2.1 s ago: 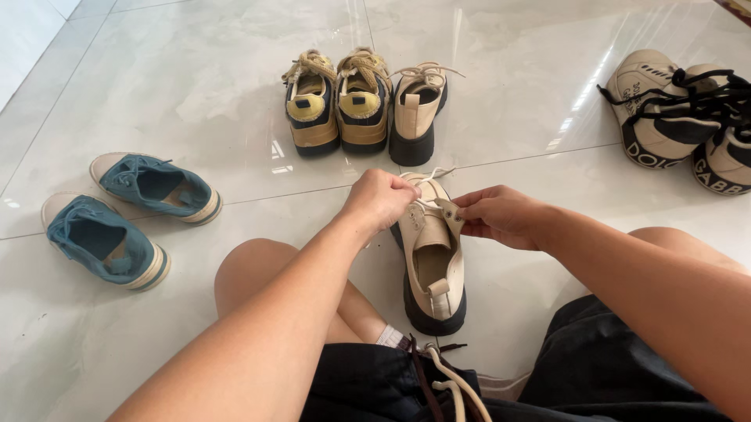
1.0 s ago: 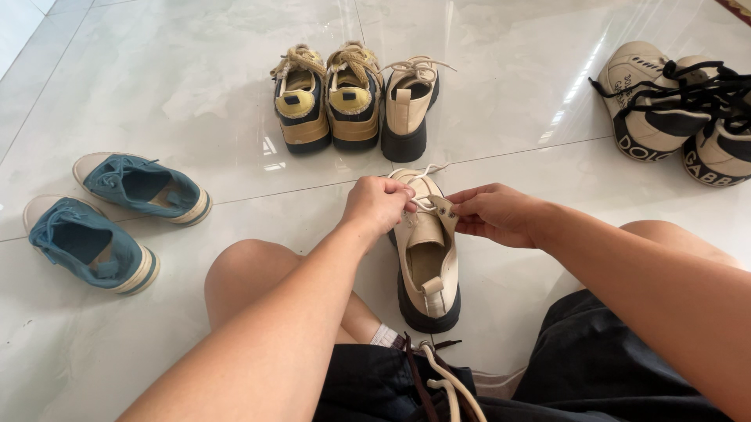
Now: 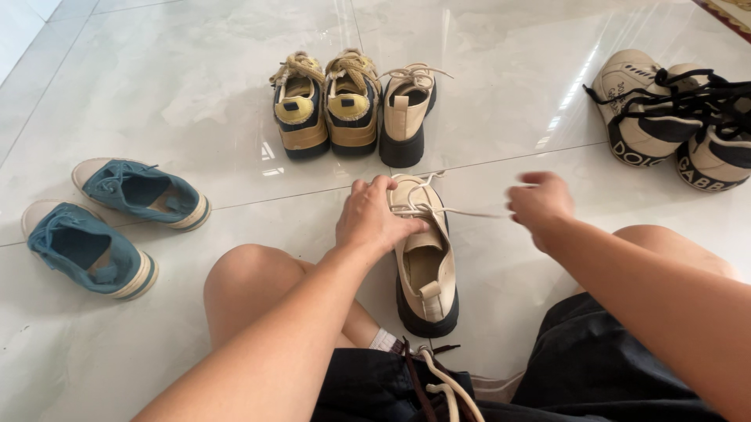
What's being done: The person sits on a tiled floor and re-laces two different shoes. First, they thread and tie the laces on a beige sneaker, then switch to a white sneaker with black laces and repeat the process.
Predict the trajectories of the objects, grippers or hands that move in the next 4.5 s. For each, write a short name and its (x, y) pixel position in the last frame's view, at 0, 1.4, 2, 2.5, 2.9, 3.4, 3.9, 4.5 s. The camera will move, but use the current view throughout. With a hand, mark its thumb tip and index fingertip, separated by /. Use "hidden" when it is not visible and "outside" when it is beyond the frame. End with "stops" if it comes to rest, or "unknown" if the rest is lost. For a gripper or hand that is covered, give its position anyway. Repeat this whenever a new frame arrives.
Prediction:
cream shoelace: (439, 210) (444, 214) (437, 211) (428, 204) (432, 205) (433, 193) (434, 206) (411, 212)
left hand: (423, 231)/(391, 187) (411, 234)/(399, 220) (430, 213)/(410, 188) (411, 210)/(405, 218) (418, 132)/(424, 160) (373, 132)/(374, 133) (414, 192)/(406, 191) (394, 223)/(402, 219)
right hand: (513, 195)/(521, 182) (493, 226)/(482, 218) (411, 164)/(411, 173) (564, 82)/(549, 89) (430, 139)/(424, 150) (454, 160)/(458, 144) (433, 178)/(435, 184) (422, 215)/(427, 215)

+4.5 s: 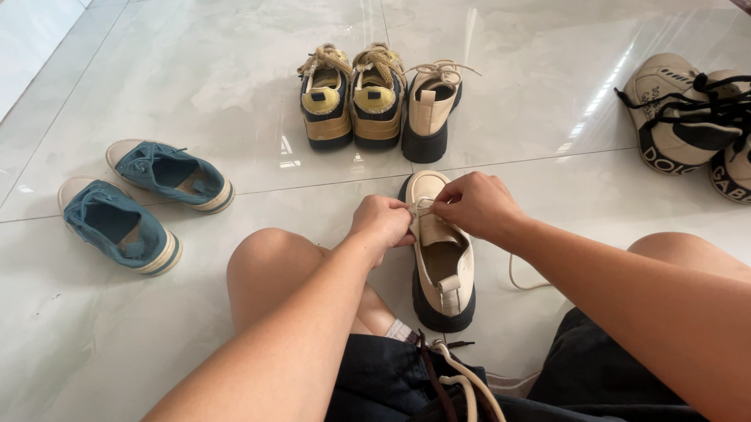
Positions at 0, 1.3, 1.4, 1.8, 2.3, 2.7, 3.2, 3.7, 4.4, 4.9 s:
cream shoelace: (425, 206) (420, 208) (425, 206) (424, 205) (441, 202) (436, 207) (436, 207) (441, 205) (447, 210) (456, 207)
left hand: (408, 216)/(415, 213) (376, 185)/(364, 173) (397, 213)/(399, 199) (337, 187)/(330, 190) (436, 202)/(411, 210) (414, 221)/(405, 217) (397, 204)/(389, 210) (430, 197)/(430, 200) (440, 211)/(443, 209) (441, 228)/(425, 201)
right hand: (436, 209)/(441, 210) (437, 223)/(455, 194) (441, 222)/(457, 196) (461, 213)/(467, 206) (461, 209)/(458, 203) (463, 207)/(464, 215) (470, 204)/(476, 210) (456, 215)/(457, 216) (457, 201)/(456, 215) (529, 175)/(521, 176)

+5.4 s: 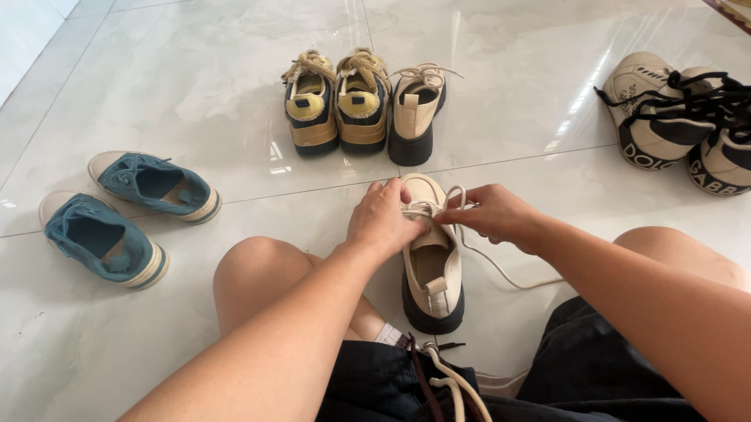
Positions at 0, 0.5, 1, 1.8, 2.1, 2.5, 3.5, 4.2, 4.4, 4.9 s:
cream shoelace: (441, 209) (450, 213) (450, 215) (458, 224) (456, 231) (448, 224) (436, 200) (411, 179) (426, 183) (447, 206)
left hand: (425, 231)/(402, 201) (413, 229)/(389, 204) (420, 228)/(400, 208) (409, 226)/(401, 216) (407, 225)/(400, 216) (411, 226)/(403, 220) (434, 187)/(424, 179) (401, 192)/(402, 202) (405, 125)/(410, 135) (420, 225)/(401, 214)
right hand: (438, 216)/(451, 217) (595, 187)/(573, 185) (453, 226)/(462, 228) (466, 238)/(470, 243) (466, 227)/(492, 201) (451, 225)/(453, 225) (427, 109)/(415, 130) (496, 62)/(466, 86) (469, 89)/(451, 106) (455, 159)/(452, 158)

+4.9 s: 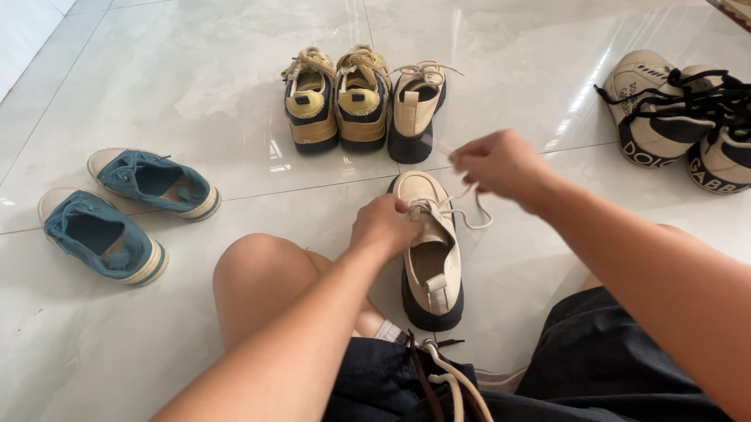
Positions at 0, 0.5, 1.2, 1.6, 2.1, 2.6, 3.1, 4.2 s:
cream shoelace: (448, 204) (423, 208) (418, 209) (412, 211) (423, 209) (421, 210) (424, 208) (424, 215)
left hand: (421, 222)/(403, 212) (405, 222)/(406, 222) (406, 212)/(413, 215) (311, 170)/(328, 171) (388, 208)/(381, 185) (350, 210)/(346, 207) (415, 231)/(406, 225) (410, 216)/(418, 215)
right hand: (456, 156)/(453, 155) (438, 216)/(444, 211) (427, 225)/(426, 220) (442, 228)/(449, 184) (443, 227)/(460, 183) (446, 221)/(454, 212) (445, 218)/(446, 222) (437, 220)/(437, 225)

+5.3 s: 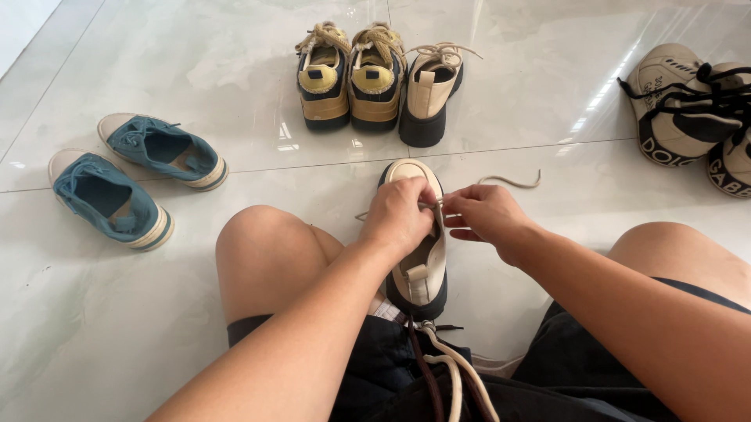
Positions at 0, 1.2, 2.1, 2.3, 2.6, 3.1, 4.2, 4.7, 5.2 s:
cream shoelace: (434, 204) (447, 210) (431, 205) (434, 201) (437, 194) (444, 203) (429, 202) (408, 201) (406, 204)
left hand: (430, 209)/(431, 202) (406, 220)/(388, 198) (407, 227)/(396, 218) (403, 227)/(396, 219) (406, 228)/(395, 220) (413, 211)/(397, 216) (420, 179)/(416, 182) (397, 219)/(396, 212) (397, 222)/(396, 218)
right hand: (453, 197)/(449, 203) (505, 241)/(505, 225) (449, 174)/(447, 187) (462, 138)/(452, 148) (561, 18)/(544, 33) (461, 103)/(450, 105) (420, 157)/(418, 163) (423, 214)/(421, 207) (413, 215)/(418, 200)

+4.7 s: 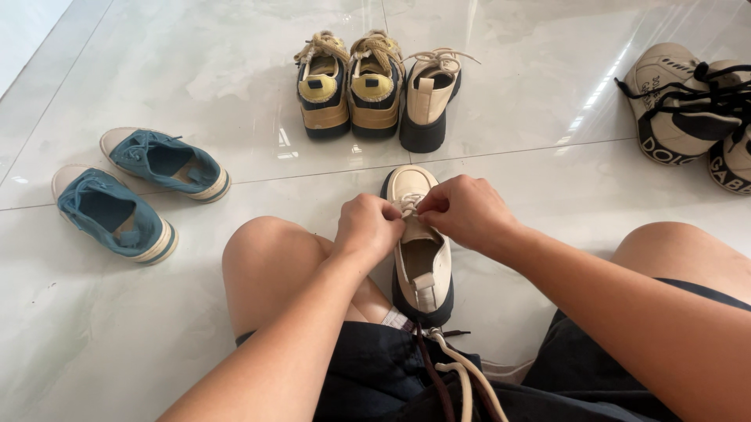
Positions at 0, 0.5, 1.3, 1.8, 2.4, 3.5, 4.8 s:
cream shoelace: (412, 205) (410, 208) (402, 212) (422, 208) (416, 206) (424, 184) (424, 192)
left hand: (401, 223)/(399, 216) (401, 226)/(400, 222) (208, 137)/(207, 133) (394, 220)/(393, 218) (394, 222)/(389, 221) (420, 160)/(412, 160) (425, 208)/(413, 213)
right hand: (426, 217)/(425, 211) (417, 219)/(422, 204) (434, 235)/(460, 195) (447, 228)/(457, 229) (442, 208)/(450, 230) (415, 197)/(421, 215) (424, 190)/(423, 198)

